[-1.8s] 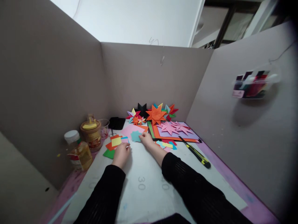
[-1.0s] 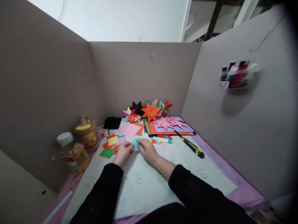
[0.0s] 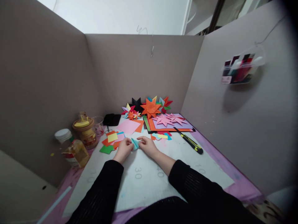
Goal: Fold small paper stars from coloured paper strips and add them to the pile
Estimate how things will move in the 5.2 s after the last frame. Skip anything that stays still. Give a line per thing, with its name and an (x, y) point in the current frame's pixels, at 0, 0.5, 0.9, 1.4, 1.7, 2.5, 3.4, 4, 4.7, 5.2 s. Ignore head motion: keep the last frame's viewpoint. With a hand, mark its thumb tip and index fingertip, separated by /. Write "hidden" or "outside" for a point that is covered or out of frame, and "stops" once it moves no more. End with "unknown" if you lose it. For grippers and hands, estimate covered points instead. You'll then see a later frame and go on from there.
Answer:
light blue paper square: (136, 144) (136, 142) (137, 139) (137, 140) (139, 138) (140, 138) (137, 140) (139, 139) stops
light blue paper square: (135, 144) (135, 142) (135, 141) (135, 142) hidden hidden (120, 136) stops
left hand: (133, 145)/(132, 143) (132, 143)/(135, 141) (137, 144)/(138, 138) (139, 144)/(141, 139) (140, 144)/(142, 142) unknown
right hand: (140, 144)/(137, 140) (141, 142)/(139, 140) (138, 142)/(138, 141) (138, 141)/(140, 141) (139, 140)/(141, 141) (143, 140)/(145, 139) (141, 140)/(141, 139) (142, 139)/(143, 139) stops

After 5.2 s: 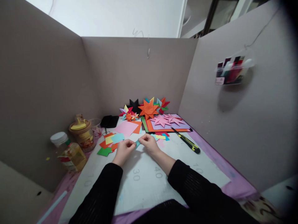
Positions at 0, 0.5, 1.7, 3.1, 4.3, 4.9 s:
left hand: (136, 144)/(135, 146) (136, 144)/(135, 147) (134, 141)/(132, 142) (133, 141)/(133, 137) (133, 143)/(133, 146) (131, 145)/(131, 148)
right hand: (139, 140)/(142, 141) (140, 140)/(142, 140) (142, 137)/(145, 135) (142, 138)/(145, 136) (142, 140)/(144, 136) (142, 143)/(140, 141)

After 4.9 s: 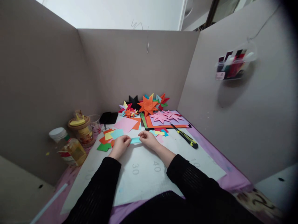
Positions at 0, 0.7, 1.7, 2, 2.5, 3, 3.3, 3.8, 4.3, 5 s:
light blue paper square: (136, 141) (135, 145) (137, 145) (136, 144) (137, 144) (137, 145) (135, 145) stops
left hand: (131, 140)/(130, 143) (130, 144)/(131, 146) (132, 146)/(137, 147) (133, 148)/(133, 151) (134, 149)/(134, 151) (138, 150)/(140, 149) (133, 148)/(131, 150) (129, 144)/(132, 144) (131, 146)/(133, 146) (127, 153)/(135, 148)
right hand: (141, 139)/(139, 137) (139, 141)/(139, 143) (138, 142)/(137, 142) (138, 142)/(137, 142) (138, 142)/(137, 142) (139, 143)/(137, 142) (139, 143)/(137, 142) (139, 142)/(137, 142) (137, 149)/(133, 151) (138, 149)/(133, 149)

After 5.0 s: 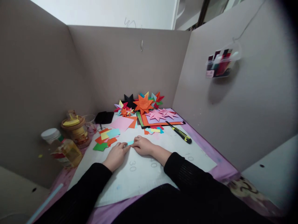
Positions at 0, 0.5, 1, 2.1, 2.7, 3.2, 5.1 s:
left hand: (124, 152)/(131, 147) (124, 152)/(128, 149) (123, 148)/(127, 146) (126, 148)/(128, 144) (123, 148)/(127, 147) (128, 154)/(133, 153) unknown
right hand: (135, 147)/(130, 147) (134, 148)/(134, 148) (137, 143)/(137, 141) (135, 145)/(133, 147) (131, 149)/(130, 150) (135, 148)/(134, 149) (134, 144)/(134, 146)

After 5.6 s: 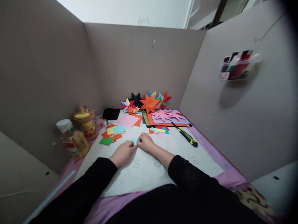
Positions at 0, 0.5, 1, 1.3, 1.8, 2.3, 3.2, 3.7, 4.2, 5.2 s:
left hand: (133, 150)/(137, 148) (134, 151)/(135, 151) (134, 151)/(136, 150) (134, 151)/(136, 150) (134, 150)/(137, 149) (135, 151)/(136, 150) (134, 151)/(135, 151) (134, 152)/(135, 152) (131, 150)/(131, 152) (132, 147)/(133, 148)
right hand: (139, 141)/(138, 143) (137, 143)/(138, 138) (141, 139)/(140, 139) (140, 142)/(139, 143) (139, 141)/(139, 143) (139, 141)/(139, 142) (141, 140)/(142, 136) (142, 140)/(143, 137) (142, 148)/(136, 149) (140, 149)/(135, 150)

